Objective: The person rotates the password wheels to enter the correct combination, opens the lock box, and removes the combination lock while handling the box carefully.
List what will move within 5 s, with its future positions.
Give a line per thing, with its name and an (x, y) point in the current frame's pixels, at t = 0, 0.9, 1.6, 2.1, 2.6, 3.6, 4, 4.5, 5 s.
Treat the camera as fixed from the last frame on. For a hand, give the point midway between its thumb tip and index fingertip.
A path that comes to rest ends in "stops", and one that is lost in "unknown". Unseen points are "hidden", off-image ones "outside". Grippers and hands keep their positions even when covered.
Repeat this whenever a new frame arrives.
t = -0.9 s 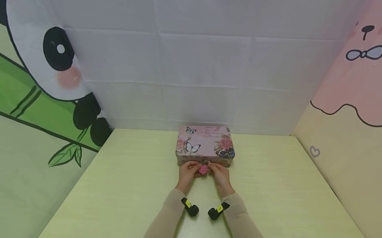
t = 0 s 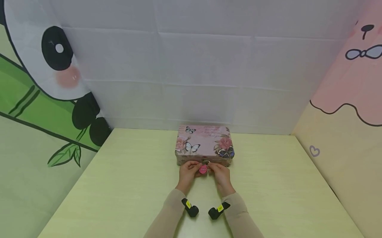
small pink combination padlock: (204, 170) (205, 172) (214, 178) (220, 186) (224, 191) (230, 199) stops
left hand: (196, 164) (196, 167) (205, 174) (211, 180) (215, 185) (221, 192) stops
right hand: (203, 164) (204, 165) (212, 171) (218, 178) (223, 184) (228, 191) stops

